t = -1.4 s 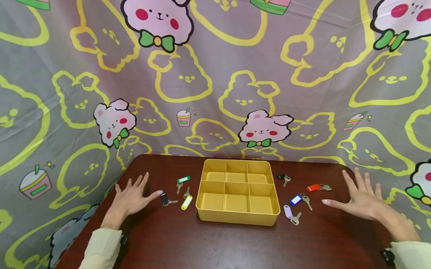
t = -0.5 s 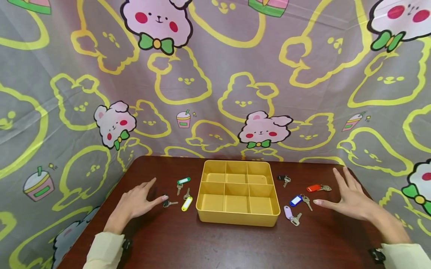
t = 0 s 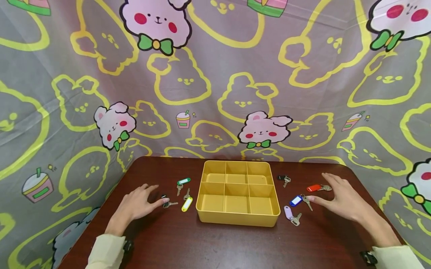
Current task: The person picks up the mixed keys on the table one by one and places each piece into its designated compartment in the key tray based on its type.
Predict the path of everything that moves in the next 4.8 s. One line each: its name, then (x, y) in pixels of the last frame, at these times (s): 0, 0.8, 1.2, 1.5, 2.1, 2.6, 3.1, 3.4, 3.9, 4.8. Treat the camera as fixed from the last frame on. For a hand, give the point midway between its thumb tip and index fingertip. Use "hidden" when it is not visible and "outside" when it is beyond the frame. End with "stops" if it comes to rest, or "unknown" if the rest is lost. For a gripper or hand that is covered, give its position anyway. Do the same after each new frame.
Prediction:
left hand: (162, 193) (161, 198) (162, 201) (162, 202) (164, 203) (167, 204) (167, 205) stops
right hand: (318, 186) (303, 187) (298, 188) (295, 187) (284, 188) (277, 190) (271, 193) (268, 194) (267, 196) unknown

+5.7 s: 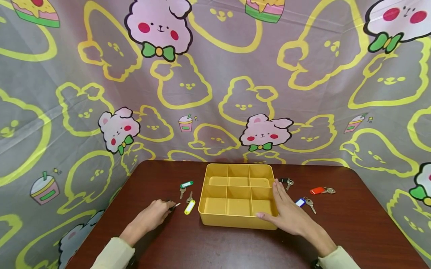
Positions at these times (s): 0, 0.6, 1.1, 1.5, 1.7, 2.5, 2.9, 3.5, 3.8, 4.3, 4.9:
key with black tag: (173, 208) (172, 207) (174, 204) (173, 203) (172, 202) (173, 200) (174, 199) (177, 196) (179, 193) (182, 190) (185, 185)
left hand: (171, 211) (167, 209) (164, 206) (163, 204) (161, 202) (168, 195) (170, 193) (175, 190) (177, 188) (178, 186) (180, 181)

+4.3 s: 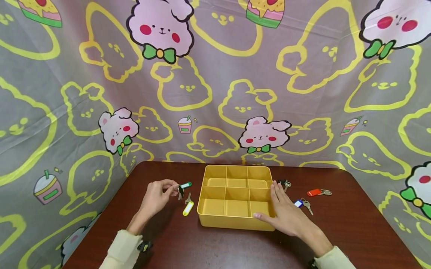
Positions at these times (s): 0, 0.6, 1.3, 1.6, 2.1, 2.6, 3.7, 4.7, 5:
key with black tag: (181, 191) (184, 186) (189, 182) (190, 180) (191, 176) (198, 173) (206, 172) (213, 169) (215, 170)
left hand: (177, 187) (180, 182) (184, 177) (185, 174) (187, 171) (194, 167) (203, 164) (210, 163) (211, 163)

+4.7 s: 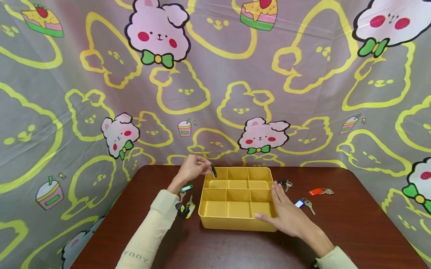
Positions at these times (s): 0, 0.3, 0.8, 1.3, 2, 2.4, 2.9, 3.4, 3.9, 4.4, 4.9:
key with black tag: (213, 171) (215, 171) (217, 172) (218, 172) (219, 173) (219, 174) (221, 185) stops
left hand: (210, 165) (211, 164) (214, 165) (215, 166) (215, 166) (216, 168) (215, 168) (214, 167) (211, 169) (209, 172) (206, 175)

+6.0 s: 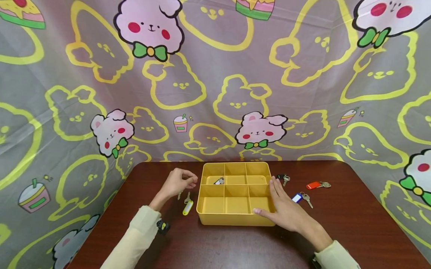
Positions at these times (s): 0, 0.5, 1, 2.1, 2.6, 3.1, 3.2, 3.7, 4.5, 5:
left hand: (196, 180) (195, 185) (194, 190) (192, 197) (190, 202) (190, 203) (189, 203) (187, 205) stops

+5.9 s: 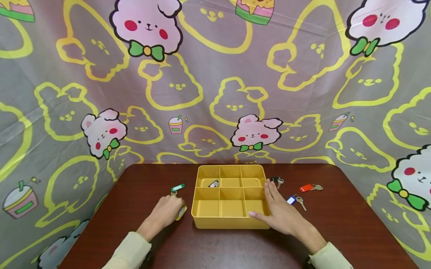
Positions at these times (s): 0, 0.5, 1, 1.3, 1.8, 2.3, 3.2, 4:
key with yellow tag: (181, 212) (181, 210) (182, 206) (183, 203) (183, 199) (185, 195) (189, 188) (194, 185)
left hand: (178, 209) (177, 208) (177, 204) (177, 200) (179, 196) (183, 188) (186, 181) (191, 178)

